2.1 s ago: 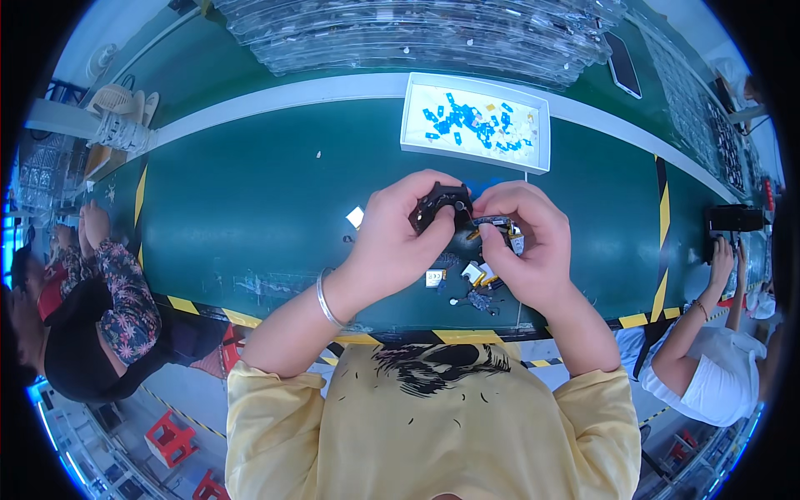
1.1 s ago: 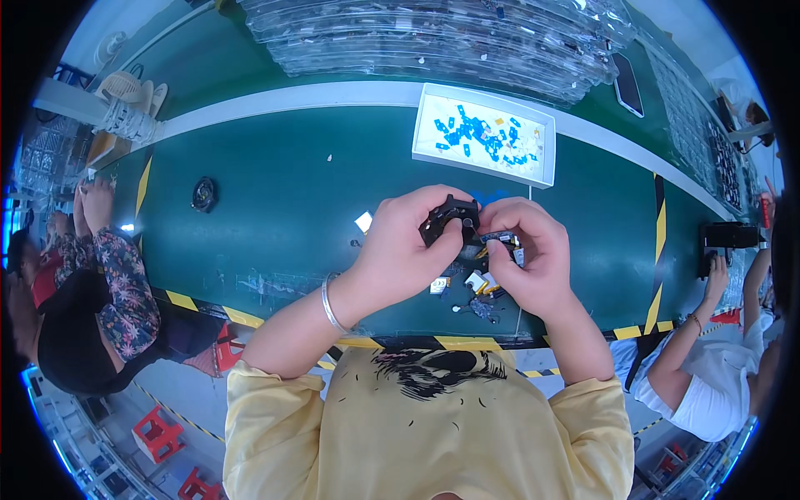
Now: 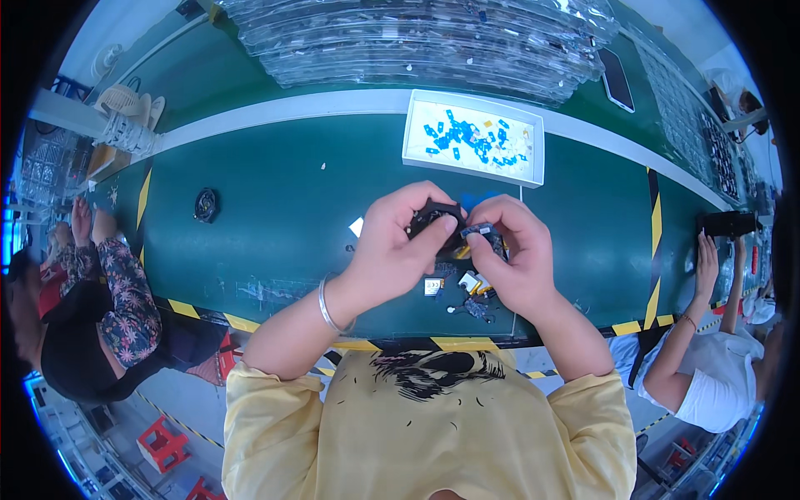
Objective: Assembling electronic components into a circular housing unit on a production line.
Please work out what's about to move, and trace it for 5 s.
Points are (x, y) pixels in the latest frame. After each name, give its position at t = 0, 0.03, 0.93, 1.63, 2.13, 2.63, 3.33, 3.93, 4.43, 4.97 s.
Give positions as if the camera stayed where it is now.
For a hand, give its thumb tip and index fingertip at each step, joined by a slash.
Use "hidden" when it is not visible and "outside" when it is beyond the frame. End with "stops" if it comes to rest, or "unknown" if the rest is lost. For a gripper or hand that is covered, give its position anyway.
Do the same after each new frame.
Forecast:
round black housing: (436, 227) (436, 225) (435, 239) (406, 260) (396, 242) (402, 234) (406, 236) (417, 251) (432, 255) (414, 244)
circuit board with wired battery: (478, 232) (477, 231) (461, 236) (422, 238) (410, 214) (397, 191) (397, 197) (408, 208) (428, 215) (412, 201)
left hand: (450, 220)/(455, 216) (448, 216)/(454, 215) (427, 228)/(434, 225) (423, 239)/(428, 235) (415, 210)/(423, 211) (414, 202)/(423, 192) (420, 208)/(423, 193) (423, 224)/(423, 216) (446, 234)/(446, 226) (429, 217)/(431, 214)
right hand: (470, 238)/(476, 228) (468, 238)/(474, 227) (467, 242)/(464, 232) (432, 233)/(434, 223) (427, 237)/(433, 230) (430, 226)/(434, 224) (437, 226)/(448, 223) (446, 245)/(452, 233) (468, 250)/(470, 242) (502, 214)/(496, 204)

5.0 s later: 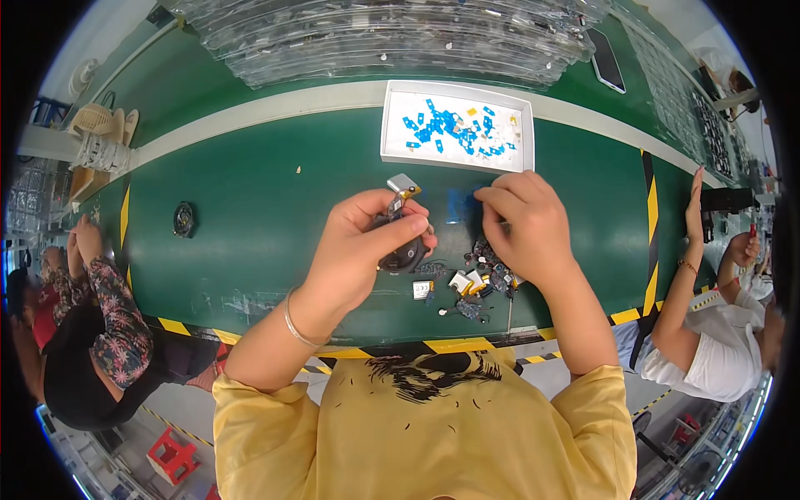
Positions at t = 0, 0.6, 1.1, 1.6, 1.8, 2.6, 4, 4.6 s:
round black housing: (401, 247) (421, 253) (433, 244) (438, 243) (439, 242) (436, 252) (409, 232) (408, 230)
circuit board with wired battery: (398, 201) (415, 202) (444, 203) (453, 210) (452, 208) (440, 211) (407, 188) (406, 189)
left hand: (416, 218)/(419, 214) (433, 216)/(439, 217) (433, 241)/(453, 209) (442, 243)/(454, 209) (442, 244)/(453, 208) (441, 234)/(458, 225) (411, 213)/(431, 199) (409, 215)/(430, 200)
right hand: (495, 208)/(489, 199) (456, 239)/(460, 231) (476, 233)/(481, 217) (461, 236)/(466, 229) (461, 233)/(462, 226) (463, 238)/(466, 233) (516, 202)/(501, 179) (505, 201)/(501, 192)

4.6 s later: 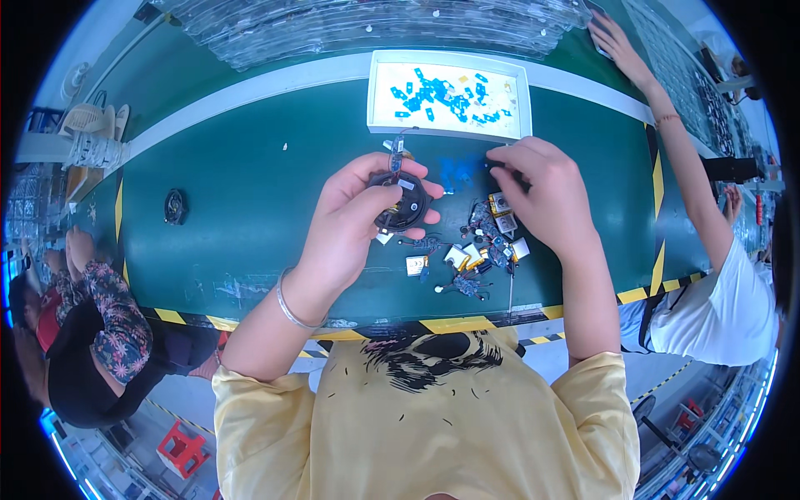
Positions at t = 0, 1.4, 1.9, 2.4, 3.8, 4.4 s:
round black housing: (399, 201) (645, 171) (645, 171) hidden hidden hidden
round black housing: (175, 206) (175, 206) (175, 206) (175, 206) (385, 150) (439, 169)
circuit board with wired battery: (395, 157) (662, 178) (662, 178) hidden hidden hidden
circuit board with wired battery: (502, 212) (445, 217) (445, 226) (475, 219) (494, 191) (496, 185)
left hand: (398, 185)/(420, 169) (434, 219)/(433, 207) (438, 215)/(440, 213) (438, 212)/(441, 207) (393, 151)/(404, 129) (444, 166)/(456, 144)
right hand: (503, 171)/(498, 161) (454, 200)/(450, 196) (448, 199)/(449, 195) (458, 199)/(461, 193) (477, 193)/(485, 185) (474, 182)/(483, 177)

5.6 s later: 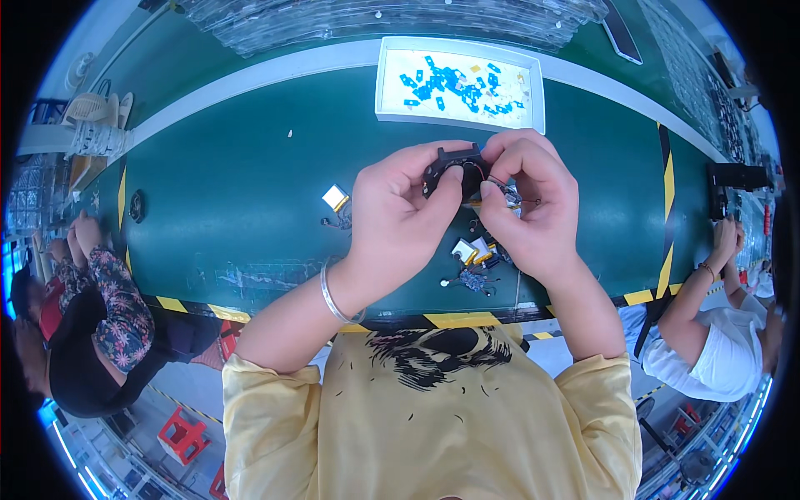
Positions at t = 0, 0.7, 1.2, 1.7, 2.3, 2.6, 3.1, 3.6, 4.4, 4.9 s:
round black housing: (456, 175) (439, 171) (444, 182) (440, 191) (444, 210) (439, 217) (432, 216) (445, 213) (464, 198) (464, 194)
circuit board with wired battery: (504, 190) (488, 182) (489, 179) (467, 177) (433, 156) (437, 165) (434, 166) (426, 159) (488, 154) (487, 153)
left hand: (455, 173)/(469, 147) (451, 161)/(460, 155) (447, 167)/(454, 164) (450, 172)/(450, 163) (459, 171)/(464, 164) (463, 185)/(467, 177) (458, 187)/(459, 181) (455, 165)/(461, 165) (462, 196)/(480, 159) (465, 188)/(477, 155)
right hand: (485, 191)/(502, 185) (468, 185)/(486, 181) (475, 191)/(487, 186) (487, 194)/(491, 176) (487, 188)/(484, 178) (489, 202)/(486, 193) (509, 170)/(501, 161) (473, 203)/(477, 189) (491, 190)/(495, 179) (481, 176)/(500, 173)

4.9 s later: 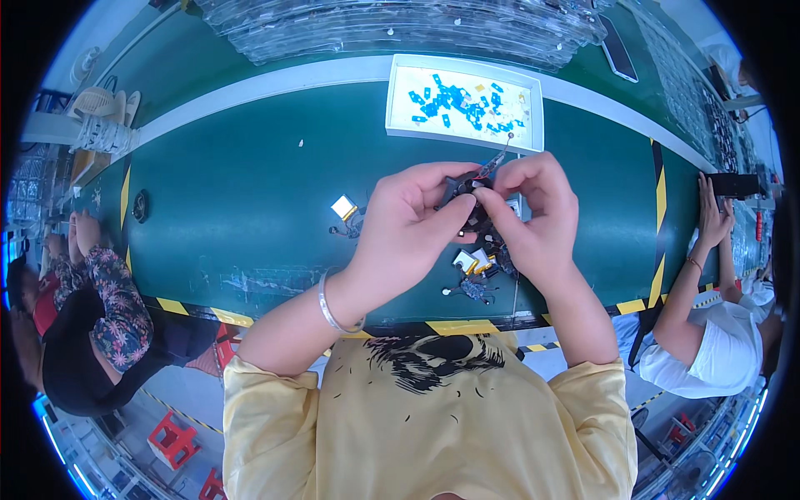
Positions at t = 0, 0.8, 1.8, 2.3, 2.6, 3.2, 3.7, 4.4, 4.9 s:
circuit board with wired battery: (490, 169) (510, 191) (510, 191) hidden hidden hidden hidden hidden hidden
circuit board with wired battery: (348, 216) (348, 216) (449, 216) (456, 213) (461, 211) (469, 208) (462, 211) (466, 205) (453, 197)
left hand: (470, 201)/(481, 170) (377, 184)/(382, 153) (458, 186)/(458, 188) (426, 194)/(431, 195) (426, 193)/(428, 190) (445, 200)/(449, 188) (452, 208)/(455, 193) (455, 203)/(456, 191) (449, 188)/(456, 178)
right hand: (484, 190)/(502, 188) (626, 194)/(626, 191) (593, 175)/(603, 164) (443, 199)/(444, 191) (441, 197)/(427, 190) (476, 191)/(461, 175) (479, 194)/(484, 185) (478, 193)/(483, 187) (511, 164)/(511, 150)

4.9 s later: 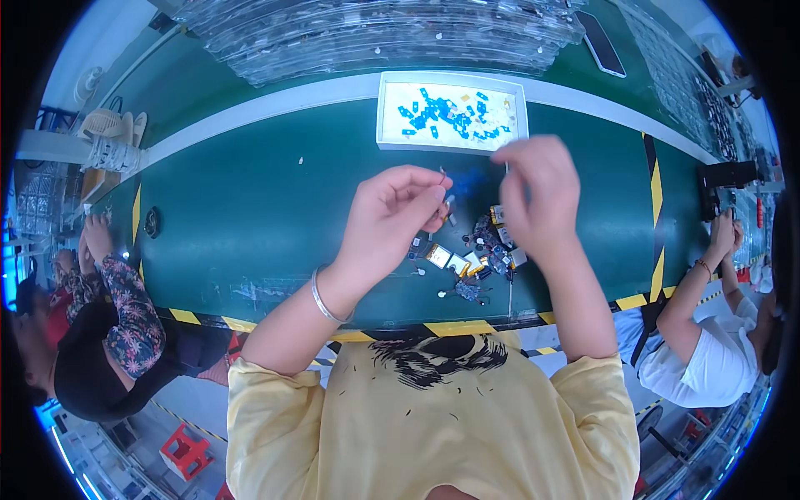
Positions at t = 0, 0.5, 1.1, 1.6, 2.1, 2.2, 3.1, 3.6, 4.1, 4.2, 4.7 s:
round black housing: (152, 222) (152, 222) (273, 160) (454, 198) (457, 199) (457, 200) (441, 201) (432, 203) (432, 229) (432, 221) (429, 218)
circuit board with wired battery: (445, 206) (488, 209) (487, 215) (508, 205) (502, 202) (501, 201) (482, 185) (472, 189) (449, 184) (443, 175) (427, 170)
left hand: (441, 197)/(449, 188) (217, 191)/(206, 182) (271, 153)/(273, 145) (456, 198)/(466, 167) (456, 207)/(465, 173) (456, 209)/(468, 172) (443, 186)/(455, 179) (437, 189)/(449, 184) (455, 209)/(453, 214) (452, 193)/(461, 198) (444, 186)/(453, 180)
right hand: (500, 171)/(499, 158) (494, 202)/(494, 197) (477, 211)/(479, 199) (486, 201)/(498, 190) (478, 197)/(493, 191) (478, 197)/(493, 192) (473, 195)/(480, 178) (477, 202)/(473, 188) (481, 192)/(467, 182) (479, 195)/(466, 182) (473, 200)/(465, 190)

